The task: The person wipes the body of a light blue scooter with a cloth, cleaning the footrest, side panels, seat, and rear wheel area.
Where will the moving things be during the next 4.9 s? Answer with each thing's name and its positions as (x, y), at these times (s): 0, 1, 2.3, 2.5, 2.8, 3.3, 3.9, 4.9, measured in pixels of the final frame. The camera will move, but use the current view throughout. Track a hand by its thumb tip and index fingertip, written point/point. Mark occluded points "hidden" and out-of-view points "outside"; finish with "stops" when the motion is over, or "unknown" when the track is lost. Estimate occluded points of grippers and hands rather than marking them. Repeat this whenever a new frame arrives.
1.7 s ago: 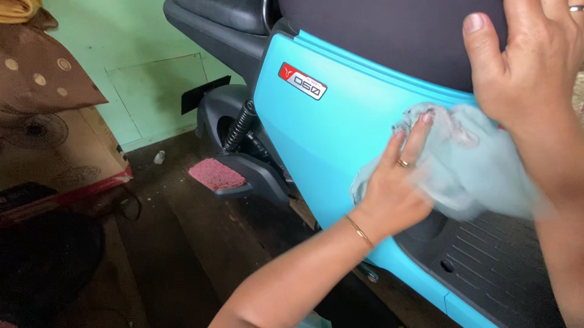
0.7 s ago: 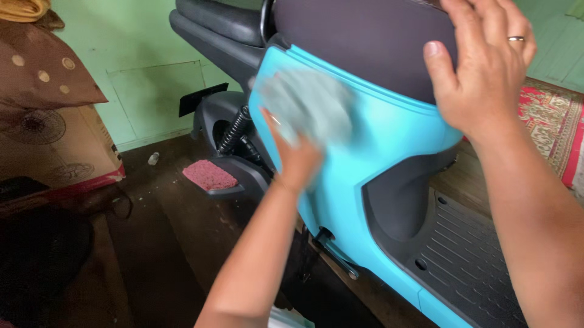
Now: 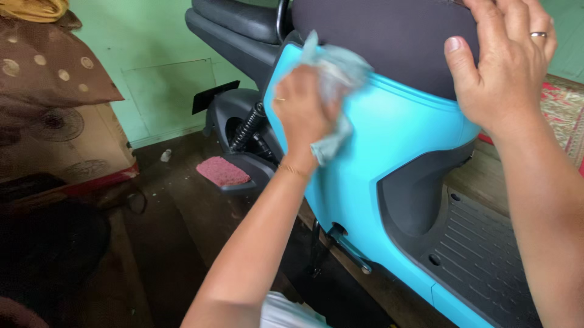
light blue cloth: (336, 82) (414, 159) (400, 125) (413, 135) (406, 169) (475, 135) (467, 140) (432, 197)
left hand: (340, 82)/(314, 56) (421, 189)/(443, 170) (393, 155)/(417, 124) (384, 158)/(424, 138) (395, 188)/(428, 167) (479, 157)/(492, 127) (457, 159)/(489, 111) (439, 220)/(442, 203)
right hand: (464, 59)/(471, 19) (467, 57)/(478, 16) (459, 55)/(472, 26) (461, 61)/(469, 25) (489, 147)/(507, 113) (472, 214)/(468, 210) (482, 219)/(471, 221) (491, 224)/(486, 219)

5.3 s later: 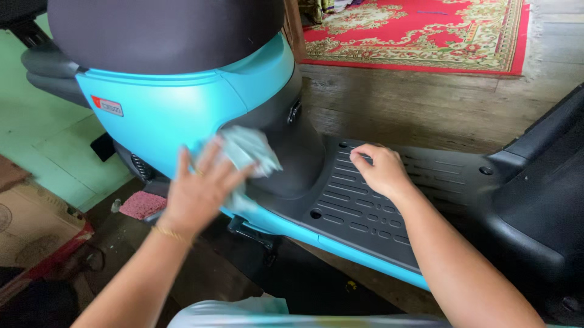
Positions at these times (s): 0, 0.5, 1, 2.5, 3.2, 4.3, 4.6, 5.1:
light blue cloth: (242, 159) (288, 197) (95, 133) (241, 147) (204, 119) (87, 79) (210, 140) (60, 63)
left hand: (239, 186)/(257, 161) (295, 229)/(296, 200) (125, 134)/(96, 133) (256, 165)/(242, 136) (214, 127)/(200, 105) (118, 90)/(58, 60) (239, 157)/(210, 126) (82, 75)/(26, 45)
right hand: (354, 157)/(355, 153) (345, 163)/(347, 158) (342, 156)/(344, 152) (253, 181)/(252, 151) (236, 184)/(239, 166) (254, 176)/(252, 151) (268, 177)/(264, 147) (274, 166)/(294, 121)

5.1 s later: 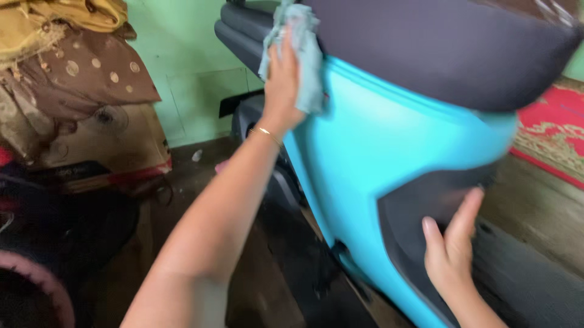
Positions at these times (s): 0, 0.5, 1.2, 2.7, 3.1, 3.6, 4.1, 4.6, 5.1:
light blue cloth: (297, 50) (295, 89) (359, 149) (240, 38) (265, 88) (253, 151) (254, 164) (264, 171) (262, 167)
left hand: (304, 65)/(287, 28) (311, 102)/(303, 64) (362, 169)/(376, 149) (233, 45)/(229, 33) (263, 99)/(261, 84) (246, 152)/(248, 157) (238, 163)/(246, 164) (241, 168)/(243, 162) (250, 178)/(249, 170)
right hand: (428, 221)/(477, 190) (439, 216)/(472, 184) (393, 206)/(409, 176) (271, 45)/(272, 29) (266, 45)/(266, 29) (258, 66)/(254, 52) (254, 184)/(252, 170) (267, 179)/(269, 166) (256, 169)/(259, 161)

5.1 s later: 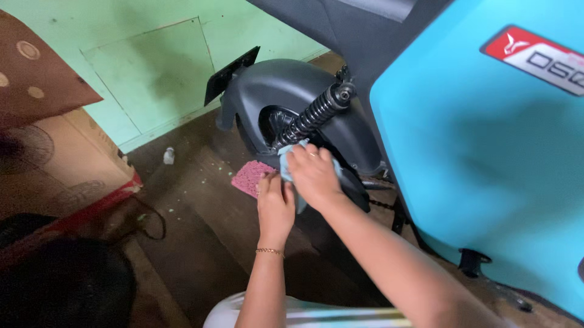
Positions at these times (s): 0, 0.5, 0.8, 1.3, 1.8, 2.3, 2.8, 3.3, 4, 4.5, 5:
light blue cloth: (301, 166) (304, 173) (329, 190) (290, 202) (347, 196) (324, 174) (333, 102) (351, 159) (355, 158) (280, 64) (242, 59)
small pink mat: (255, 179) (260, 177) (260, 176) (266, 174) (267, 179) (267, 180) (261, 181) stops
left hand: (289, 185)/(282, 173) (289, 195)/(283, 182) (278, 181)/(276, 180) (274, 175)/(272, 176) (288, 188)/(283, 179) (286, 189)/(279, 177) (330, 186)/(314, 160) (333, 193)/(314, 164) (331, 195)/(317, 165) (297, 105)/(278, 65) (243, 73)/(234, 64)
right hand: (293, 171)/(292, 157) (302, 178)/(295, 162) (330, 204)/(322, 195) (294, 212)/(288, 202) (351, 213)/(344, 193) (323, 188)/(312, 169) (338, 107)/(337, 89) (357, 157)/(375, 138) (357, 165)/(370, 144) (307, 162)/(303, 136) (330, 143)/(341, 125)

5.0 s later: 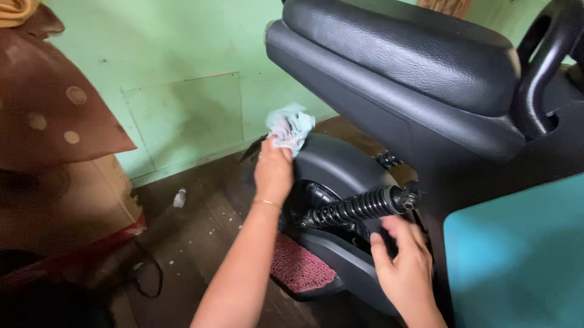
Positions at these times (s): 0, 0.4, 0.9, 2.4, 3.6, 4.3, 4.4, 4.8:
light blue cloth: (290, 128) (352, 163) (340, 181) (381, 221) outside (500, 267) (551, 175) (541, 252)
left hand: (289, 142)/(280, 131) (365, 182)/(360, 160) (346, 186)/(339, 163) (345, 190)/(378, 201) (383, 179)/(368, 167) (381, 167)/(379, 162) (384, 171)/(378, 175) (384, 178)/(378, 181)
right hand: (378, 235)/(390, 216) (372, 221)/(385, 206) (381, 201)/(381, 179) (373, 250)/(398, 206) outside (526, 320)/(497, 275) (579, 270)/(555, 211) (542, 291)/(564, 256)

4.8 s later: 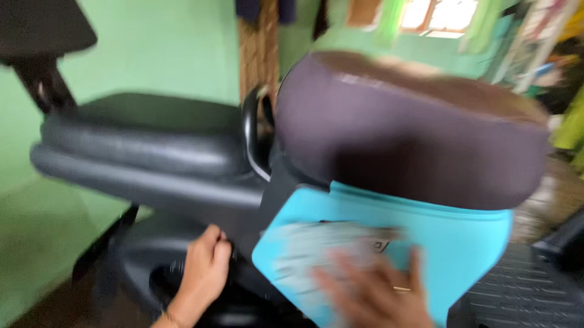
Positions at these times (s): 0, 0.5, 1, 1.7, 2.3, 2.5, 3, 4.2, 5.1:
light blue cloth: (324, 260) (247, 186) (358, 223) (238, 179) (193, 174) (34, 140) (197, 214) (99, 105) (192, 119)
left hand: (222, 240)/(222, 242) (221, 246)/(226, 247) (229, 245)/(237, 235) (226, 242)/(242, 238) (195, 267)/(197, 233) (151, 256)/(158, 236) (25, 194)/(17, 186) (18, 111)/(61, 112) (58, 112)/(65, 110)
right hand: (337, 288)/(332, 259) (239, 229)/(234, 188) (328, 262)/(340, 233) (228, 226)/(234, 188) (164, 211)/(172, 177) (12, 183)/(7, 158) (193, 246)/(180, 227) (128, 117)/(110, 95) (189, 125)/(208, 123)

